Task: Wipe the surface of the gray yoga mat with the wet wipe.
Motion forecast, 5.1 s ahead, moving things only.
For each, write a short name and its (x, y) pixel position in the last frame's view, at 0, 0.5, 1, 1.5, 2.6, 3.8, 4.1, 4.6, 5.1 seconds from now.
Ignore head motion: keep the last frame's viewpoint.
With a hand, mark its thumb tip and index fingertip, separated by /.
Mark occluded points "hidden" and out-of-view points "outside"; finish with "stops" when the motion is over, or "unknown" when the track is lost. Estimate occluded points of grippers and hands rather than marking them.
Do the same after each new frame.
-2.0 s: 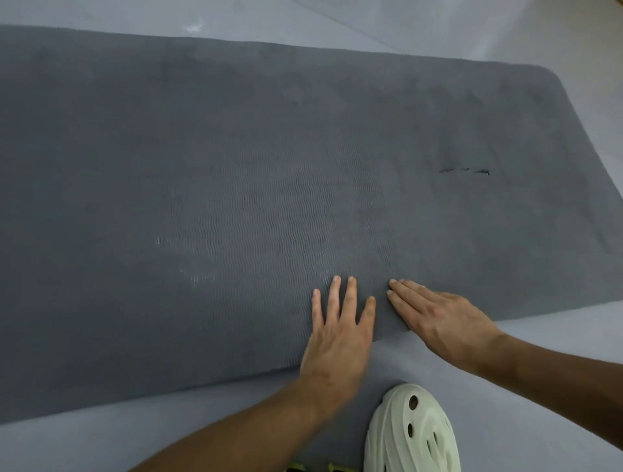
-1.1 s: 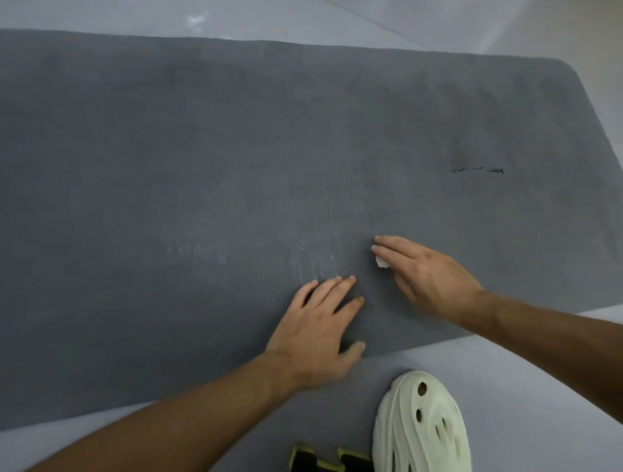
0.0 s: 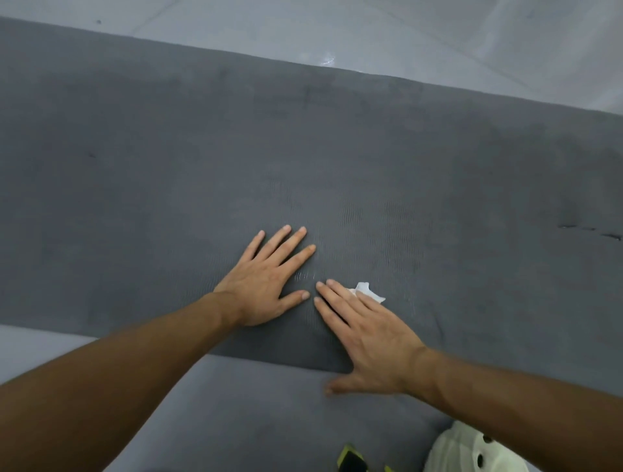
white wet wipe: (365, 293) (356, 304) (353, 308) (357, 324) (325, 209) (304, 232) (310, 223) (299, 206) (296, 193)
left hand: (307, 291)/(311, 242) (302, 341)/(315, 276) (265, 361)/(297, 308) (275, 383)/(308, 330) (298, 242)/(289, 202) (287, 220)/(296, 198) (299, 207)/(284, 189) (277, 208)/(277, 194) (291, 180)/(294, 185)
right hand: (322, 389)/(324, 298) (324, 357)/(319, 309) (330, 347)/(313, 314) (340, 362)/(319, 343) (314, 226)/(303, 201) (312, 224)/(311, 214) (328, 197)/(336, 184) (318, 203)/(313, 201) (312, 176)/(308, 182)

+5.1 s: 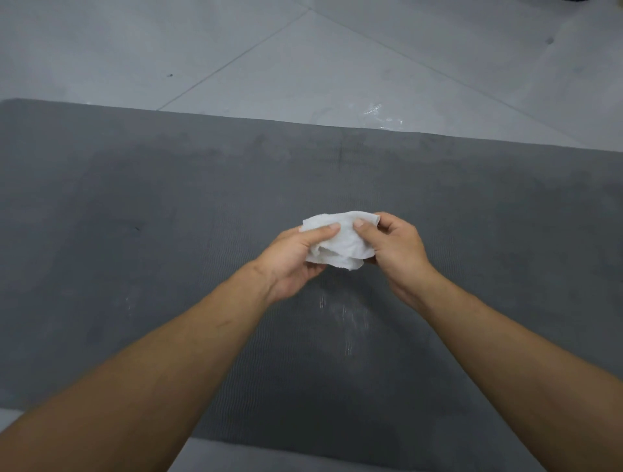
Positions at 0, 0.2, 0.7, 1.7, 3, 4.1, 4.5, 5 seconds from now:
white wet wipe: (341, 238) (331, 237) (332, 200) (322, 182) (348, 181) (333, 159) (358, 150) (261, 144)
left hand: (338, 227)/(337, 230) (325, 228)/(328, 228) (323, 216)/(337, 191) (323, 192)/(318, 169) (343, 195)/(350, 171) (331, 173)/(336, 151) (358, 166)/(362, 144) (266, 158)/(265, 137)
right hand: (358, 223)/(353, 229) (358, 229)/(357, 233) (375, 220)/(381, 199) (391, 218)/(401, 193) stops

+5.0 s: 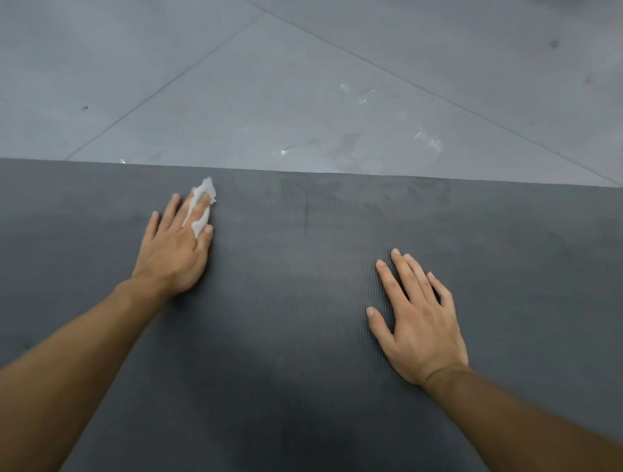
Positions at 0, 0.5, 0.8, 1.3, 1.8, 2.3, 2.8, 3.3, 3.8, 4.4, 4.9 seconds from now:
white wet wipe: (201, 205) (307, 255) (215, 237) (294, 277) (191, 255) (315, 305) (201, 281) (282, 328) (200, 329) (279, 394) (264, 426)
left hand: (208, 225)/(206, 194) (309, 282)/(308, 243) (222, 260)/(215, 224) (301, 306)/(297, 262) (198, 279)/(188, 241) (321, 337)/(315, 294) (219, 308)/(201, 272) (283, 356)/(275, 310) (220, 355)/(199, 313) (279, 438)/(276, 373) (272, 471)/(262, 403)
right hand: (375, 307)/(385, 263) (374, 306)/(384, 263) (375, 306)/(385, 263) (374, 307)/(386, 263) (374, 306)/(386, 262) (374, 307)/(386, 261) (373, 307)/(385, 263) (372, 306)/(384, 260) (392, 397)/(404, 338) (389, 396)/(406, 342) (390, 404)/(403, 342)

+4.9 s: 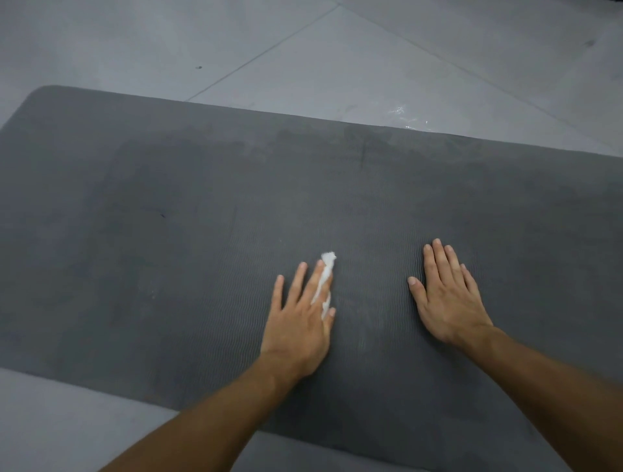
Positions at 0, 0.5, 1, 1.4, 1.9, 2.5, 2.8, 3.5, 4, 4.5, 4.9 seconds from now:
white wet wipe: (325, 280) (337, 301) (330, 297) (390, 360) (317, 310) (366, 279) (391, 281) (440, 272) (513, 402) (503, 400) (498, 384)
left hand: (330, 307)/(323, 269) (333, 330)/(335, 290) (334, 330)/(330, 290) (380, 395)/(387, 350) (316, 343)/(317, 303) (365, 301)/(359, 265) (398, 311)/(394, 272) (439, 296)/(439, 258) (496, 421)/(524, 388) (487, 424)/(512, 390) (476, 402)/(504, 371)
right hand: (417, 277)/(431, 246) (417, 278)/(431, 247) (416, 278)/(430, 246) (417, 277)/(432, 246) (417, 278)/(431, 245) (441, 291)/(441, 255) (491, 313)/(498, 281) (545, 356)/(562, 327) stops

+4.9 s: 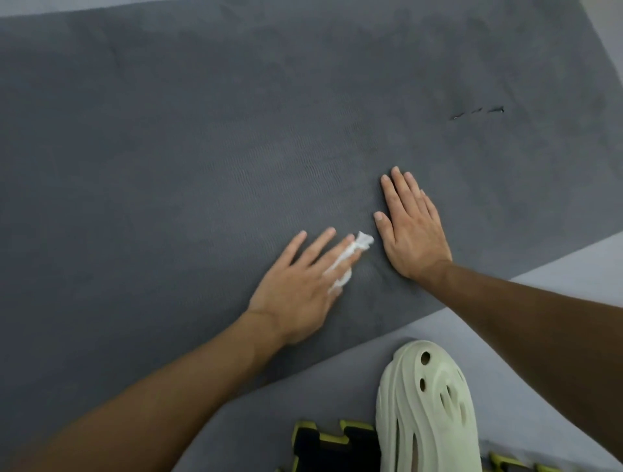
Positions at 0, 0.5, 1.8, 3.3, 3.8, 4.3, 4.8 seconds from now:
white wet wipe: (349, 257) (344, 283) (155, 222) (39, 327) outside outside outside
left hand: (336, 283)/(352, 243) (332, 312)/(350, 271) (164, 254)/(155, 209) (65, 354)/(34, 317) outside outside outside
right hand: (382, 210)/(390, 176) (381, 209)/(390, 176) (272, 216)/(280, 177) (55, 301)/(45, 256) (8, 327)/outside (19, 324)/(5, 273) (24, 321)/(7, 271)

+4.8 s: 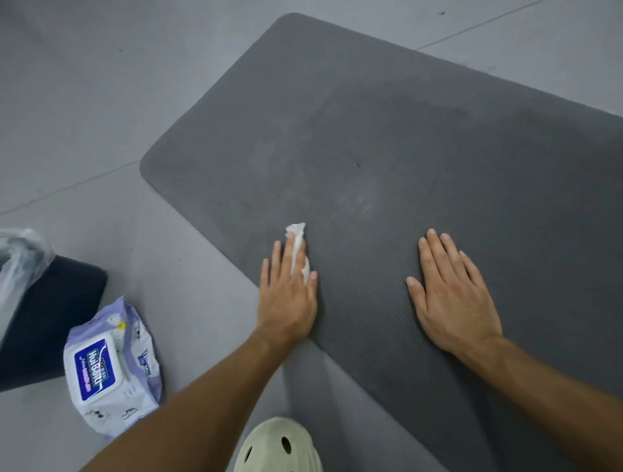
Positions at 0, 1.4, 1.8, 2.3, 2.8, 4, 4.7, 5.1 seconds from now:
white wet wipe: (298, 248) (419, 220) (418, 202) (402, 163) (474, 133) (499, 102) (499, 105) (571, 133)
left hand: (309, 270)/(296, 236) (429, 246)/(422, 211) (421, 220)/(417, 186) (405, 177)/(399, 145) (482, 144)/(485, 117) (496, 110)/(513, 88) (497, 116)/(512, 94) (567, 140)/(595, 119)
right hand: (415, 276)/(431, 241) (463, 218)/(479, 190) (477, 215)/(492, 183) (523, 181)/(550, 157) (521, 182)/(548, 155) (515, 191)/(544, 166) (550, 163)/(595, 153) (551, 164)/(595, 153)

